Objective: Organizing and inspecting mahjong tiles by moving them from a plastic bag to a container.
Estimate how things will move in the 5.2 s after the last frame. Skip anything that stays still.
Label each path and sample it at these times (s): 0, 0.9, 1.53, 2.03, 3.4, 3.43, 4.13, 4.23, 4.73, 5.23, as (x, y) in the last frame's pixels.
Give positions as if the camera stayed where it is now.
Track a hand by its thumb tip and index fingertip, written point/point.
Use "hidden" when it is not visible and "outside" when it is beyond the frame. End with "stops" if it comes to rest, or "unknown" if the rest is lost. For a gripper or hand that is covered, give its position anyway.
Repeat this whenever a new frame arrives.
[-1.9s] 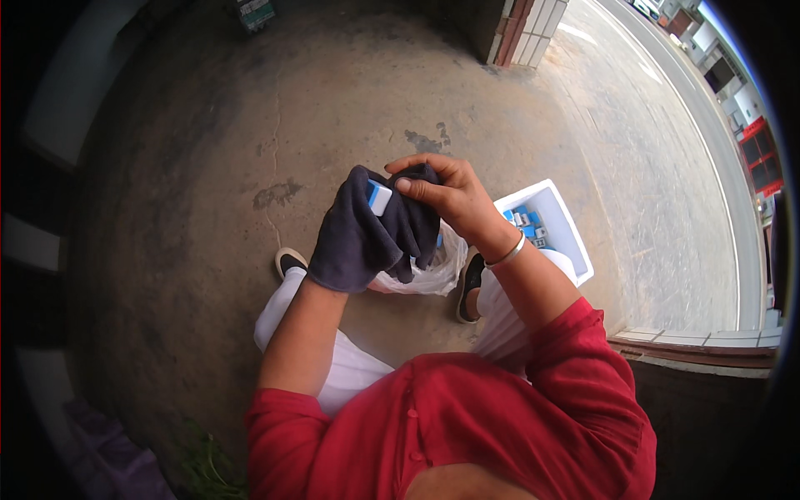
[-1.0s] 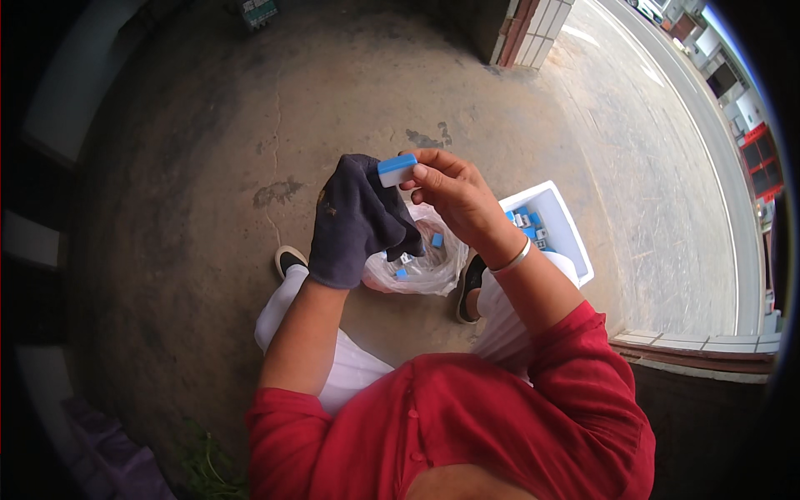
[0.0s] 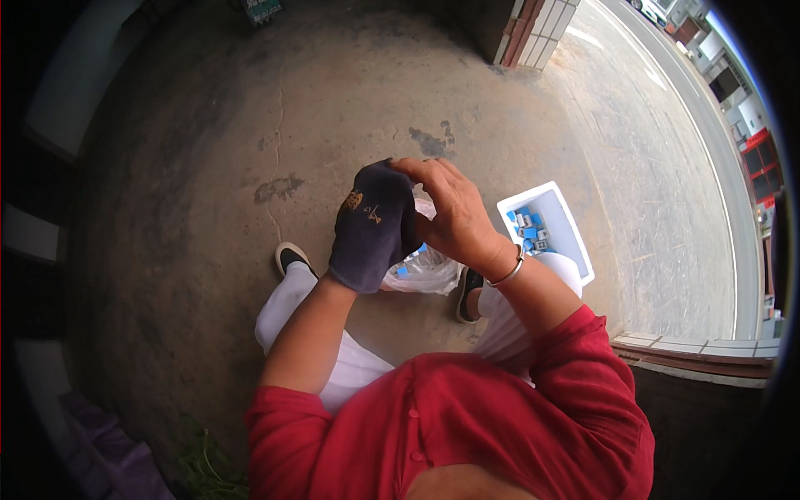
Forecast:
dark purple cloth with gold embroidery: (372, 225) (375, 218) (358, 220) (364, 212) (348, 231) (349, 231) (358, 249) (353, 254) (353, 260) (350, 295)
blue and white mahjong tile: (403, 178) (406, 167) (401, 185) (477, 195) hidden hidden hidden hidden hidden hidden
blue and white mahjong tile: (436, 237) (436, 237) (436, 237) (436, 237) (436, 237) (436, 237) (438, 237) (436, 239) (430, 244) (424, 249)
left hand: (416, 215)/(413, 187) (421, 193)/(409, 179) (423, 213)/(406, 200) (401, 201)/(395, 199) (384, 250)/(393, 210) (384, 252)/(393, 210) (390, 259)/(404, 219) (393, 255)/(401, 218) (380, 255)/(378, 217) (374, 262)/(368, 238)
right hand: (416, 206)/(398, 164) (420, 171)/(396, 161) (419, 178)/(392, 173) (474, 201)/(479, 189) (429, 248)/(437, 243) (429, 249)/(438, 243) (440, 257)/(439, 253) (437, 258)/(436, 253) (435, 255)/(435, 249) (433, 251)/(436, 246)

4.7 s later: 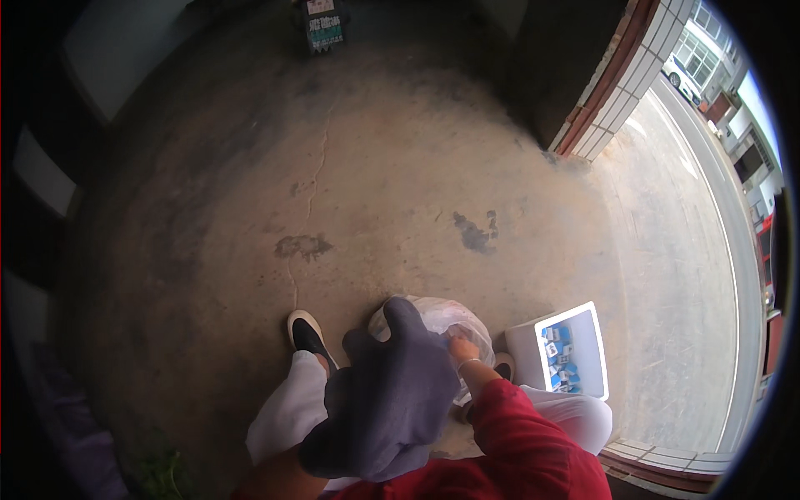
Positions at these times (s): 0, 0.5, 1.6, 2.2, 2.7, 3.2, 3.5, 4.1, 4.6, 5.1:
dark purple cloth with gold embroidery: (388, 400) (369, 409) (449, 364) (430, 338) (428, 337) (434, 365) (443, 361) (438, 368) (442, 367) (448, 375)
blue and white mahjong tile: (450, 343) (443, 346) hidden (475, 350) (452, 334) hidden hidden hidden hidden hidden
left hand: (417, 399)/(422, 359) (400, 381)/(397, 353) (488, 347)/(485, 337) (471, 367)/(471, 345) (437, 317)/(446, 298) (485, 349)/(499, 311) (481, 344)/(481, 312) (484, 362)/(496, 328) (474, 353)/(480, 323) (487, 363)/(497, 324)
right hand: (451, 349)/(452, 342) (449, 344)/(453, 338) (491, 311)/(470, 289) (452, 324)/(441, 308) (528, 283)/(509, 286) (491, 346)/(487, 300) (495, 342)/(486, 310) (496, 368)/(488, 311) (491, 350)/(492, 310) (490, 333)/(493, 308)

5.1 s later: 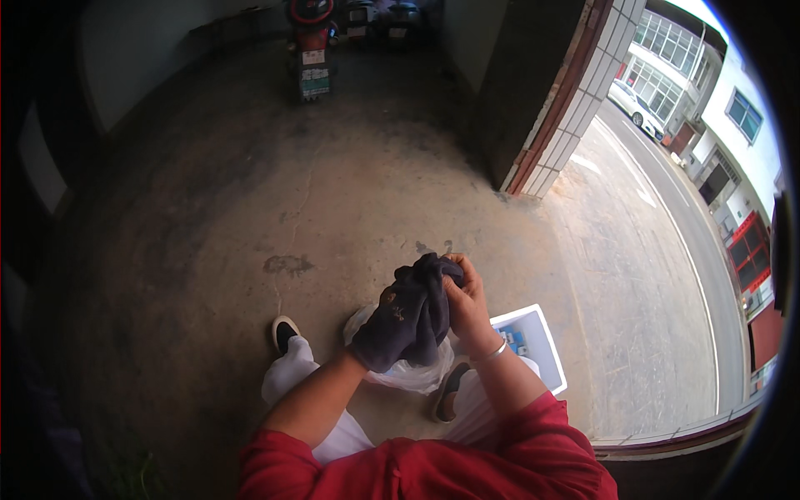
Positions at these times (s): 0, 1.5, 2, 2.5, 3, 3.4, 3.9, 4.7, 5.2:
dark purple cloth with gold embroidery: (408, 312) (409, 305) (393, 306) (396, 306) (394, 310) (397, 311) (399, 315) (394, 309) (382, 311)
blue and white mahjong tile: hidden (434, 287) (425, 282) (415, 278) (412, 272) (419, 285) (429, 290) (415, 280) hidden
left hand: (435, 301)/(440, 273) (433, 320)/(440, 294) (428, 310)/(424, 286) (424, 299)/(422, 288) (431, 298)/(435, 282) (424, 296)/(421, 282) (438, 322)/(440, 298) (432, 310)/(425, 285) (421, 320)/(423, 295)
right hand: (434, 276)/(437, 263) (462, 259)/(449, 250) (419, 307)/(418, 274) (426, 298)/(423, 272) (429, 295)/(428, 262) (433, 287)/(428, 263) (442, 280)/(436, 260) (423, 307)/(422, 264) (414, 312)/(404, 277)

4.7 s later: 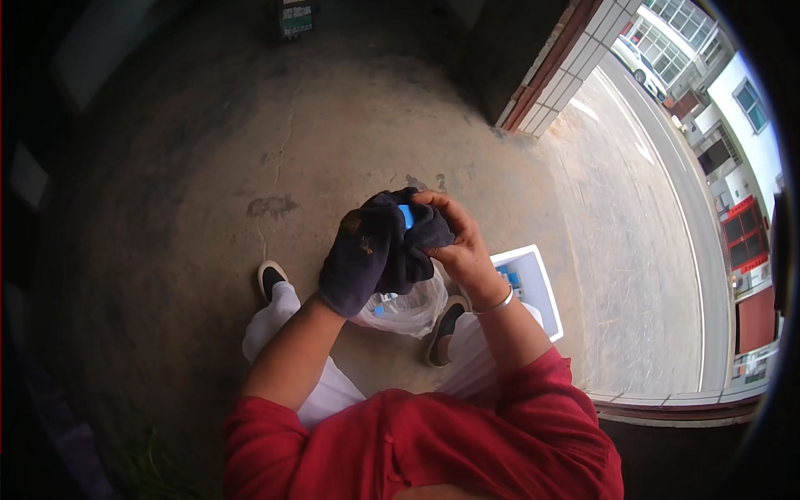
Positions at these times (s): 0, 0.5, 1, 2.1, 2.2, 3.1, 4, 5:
dark purple cloth with gold embroidery: (381, 250) (368, 252) (360, 252) (412, 249) (410, 249) (393, 249) (380, 251) (379, 246)
blue and white mahjong tile: (405, 216) hidden hidden hidden hidden (422, 218) (419, 226) (424, 225)
left hand: (425, 250)/(417, 221) (412, 262)/(415, 233) (379, 231)/(393, 219) (437, 265)/(447, 226) (419, 272)/(433, 246) (431, 250)/(425, 229) (423, 242)/(412, 221) (424, 242)/(415, 232)
right hand: (415, 247)/(412, 197) (405, 252)/(393, 213) (393, 242)/(380, 203) (444, 228)/(445, 199) (448, 227)/(445, 205) (435, 236)/(431, 212) (427, 246)/(421, 213) (437, 232)/(426, 209)

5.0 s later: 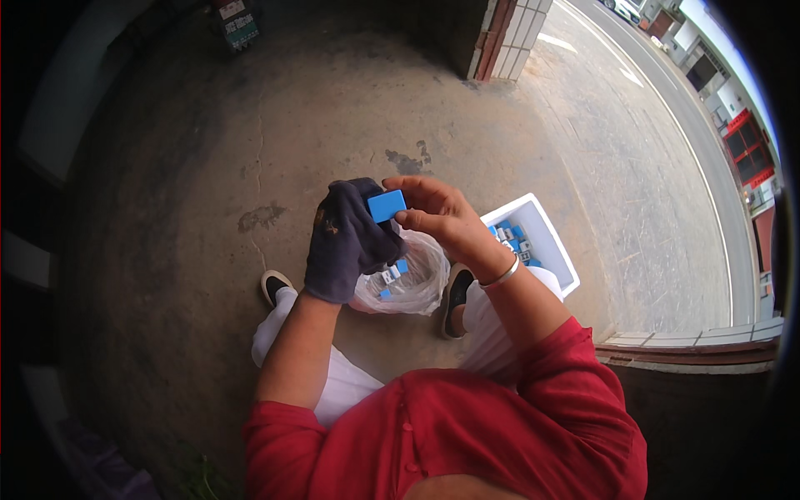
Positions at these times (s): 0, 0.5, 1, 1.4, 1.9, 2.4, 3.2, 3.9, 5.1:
dark purple cloth with gold embroidery: (349, 237) (347, 235) (333, 241) (328, 246) (304, 266) (303, 264) (346, 232) (326, 236) (347, 246)
blue and white mahjong tile: (386, 205) (460, 203) hidden hidden hidden hidden hidden hidden hidden
blue and white mahjong tile: (385, 294) (385, 294) (385, 294) (385, 294) (385, 294) (389, 284) (368, 259) (312, 192) hidden
left hand: (395, 222)/(383, 213) (388, 226)/(377, 213) (376, 237)/(362, 221) (365, 233)/(349, 213) (332, 264)/(346, 235) (331, 269)/(341, 236) (383, 227)/(372, 211) (360, 228)/(350, 223) (388, 221)/(390, 199)
right hand: (401, 210)/(387, 188) (464, 192)/(462, 192) (523, 229)/(518, 227) (442, 254)/(439, 252) (389, 301)/(384, 297) (395, 295)/(388, 285) (400, 209)/(387, 172) (380, 260)/(371, 234) (386, 195)/(379, 181)

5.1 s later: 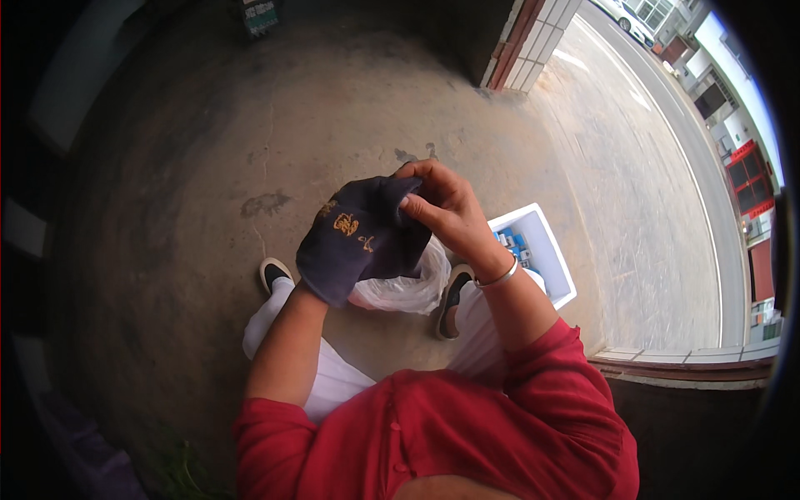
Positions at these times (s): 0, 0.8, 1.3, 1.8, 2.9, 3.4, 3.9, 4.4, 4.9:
blue and white mahjong tile: hidden (380, 186) (398, 203) (401, 211) hidden (382, 200) (385, 204) (387, 209) (389, 212)
left hand: (404, 214)/(408, 193) (404, 228)/(398, 193) (426, 223)/(423, 186) (427, 233)/(433, 193) (404, 231)/(408, 202) (418, 235)/(399, 223) (417, 232)/(424, 192) (412, 237)/(420, 196) (400, 237)/(384, 211)
right hand: (409, 187)/(401, 174) (417, 207)/(416, 170) (416, 197)/(411, 169) (415, 193)/(410, 175) (392, 236)/(389, 186) (425, 187)/(418, 165) (407, 228)/(392, 198) (402, 223)/(395, 186) (405, 210)/(402, 186)

